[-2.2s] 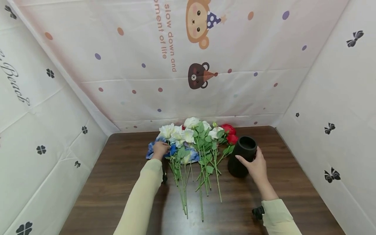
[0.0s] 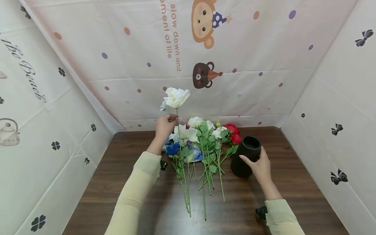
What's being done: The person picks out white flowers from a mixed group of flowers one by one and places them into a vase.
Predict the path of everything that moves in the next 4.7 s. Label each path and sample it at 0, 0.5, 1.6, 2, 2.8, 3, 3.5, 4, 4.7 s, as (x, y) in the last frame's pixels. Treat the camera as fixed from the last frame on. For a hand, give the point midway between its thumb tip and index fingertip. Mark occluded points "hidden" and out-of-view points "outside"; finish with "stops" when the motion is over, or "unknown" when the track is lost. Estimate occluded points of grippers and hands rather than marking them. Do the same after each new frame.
white iris flower: (176, 99) (191, 79) (242, 55) (256, 71) (264, 112) (265, 118) (273, 135) stops
left hand: (179, 118) (195, 101) (244, 85) (258, 99) (262, 132) (261, 137) (258, 151) (261, 151) (262, 150)

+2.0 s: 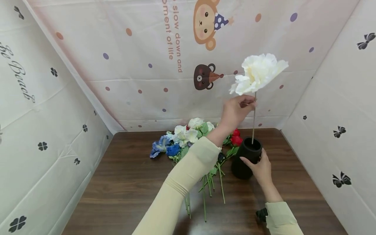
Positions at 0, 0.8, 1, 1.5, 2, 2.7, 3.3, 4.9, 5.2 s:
white iris flower: (258, 74) (266, 115) (267, 121) (274, 139) (273, 141) (272, 140) (274, 142) stops
left hand: (259, 102) (263, 136) (262, 140) (259, 154) (262, 154) (263, 153) (259, 152) unknown

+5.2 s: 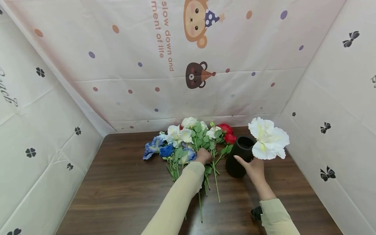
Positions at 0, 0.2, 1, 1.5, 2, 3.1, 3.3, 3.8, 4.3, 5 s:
white rose spray with bud and leaves: (212, 141) (212, 141) (213, 142) (213, 141) (214, 136) (226, 67) (231, 77) (240, 91) (244, 100) (250, 108)
left hand: (215, 160) (215, 160) (215, 157) (214, 153) (212, 153) (232, 100) (235, 106) (241, 117) (243, 125) (246, 132)

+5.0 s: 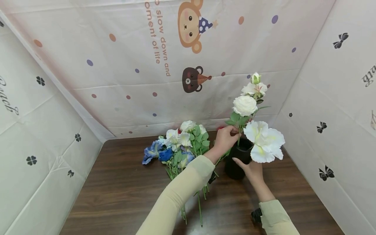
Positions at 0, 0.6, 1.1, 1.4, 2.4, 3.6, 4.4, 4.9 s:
left hand: (243, 134) (243, 137) (236, 137) (226, 132) (179, 138) (176, 150) stops

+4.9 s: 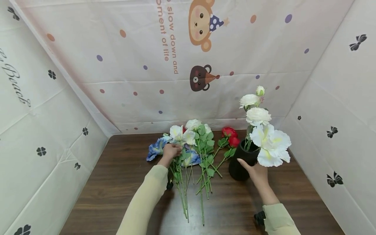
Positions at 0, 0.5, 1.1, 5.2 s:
white iris flower: (177, 133) (176, 128) (175, 120) (258, 148)
left hand: (182, 148) (182, 143) (181, 135) (246, 146)

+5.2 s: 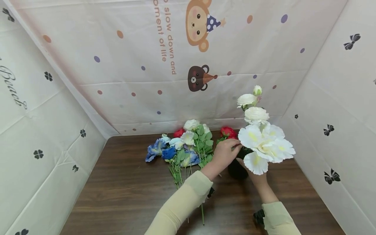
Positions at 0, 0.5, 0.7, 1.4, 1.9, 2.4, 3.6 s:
left hand: (244, 145) (225, 139) (214, 139) (189, 147) (190, 151) (190, 152) (192, 146)

